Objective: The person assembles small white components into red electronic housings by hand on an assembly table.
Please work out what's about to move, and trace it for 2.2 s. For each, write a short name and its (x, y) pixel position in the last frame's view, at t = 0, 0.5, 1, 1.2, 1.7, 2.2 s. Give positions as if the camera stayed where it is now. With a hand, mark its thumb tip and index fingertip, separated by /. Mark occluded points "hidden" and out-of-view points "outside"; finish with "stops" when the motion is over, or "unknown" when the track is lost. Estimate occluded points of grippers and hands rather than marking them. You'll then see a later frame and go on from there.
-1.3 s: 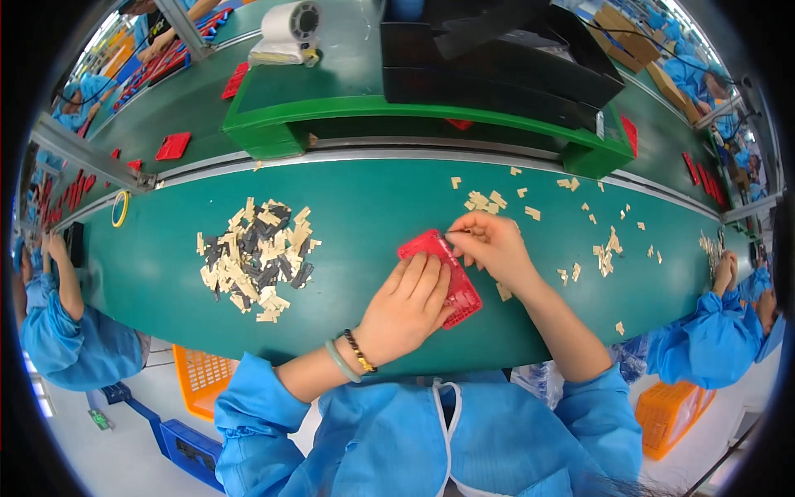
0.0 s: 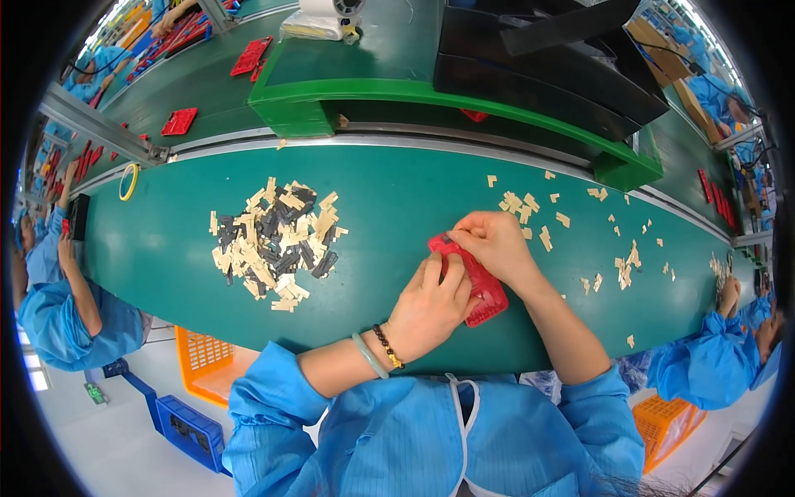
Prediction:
left hand: (471, 300)/(460, 267) (465, 300)/(461, 270) (464, 286)/(461, 248) (460, 274)/(462, 237) (465, 267)/(468, 235) (416, 235)/(409, 188)
right hand: (452, 233)/(454, 234) (470, 242)/(471, 222) (474, 254)/(474, 238) (469, 321)/(472, 287) (477, 329)/(480, 313) (421, 216)/(431, 170)

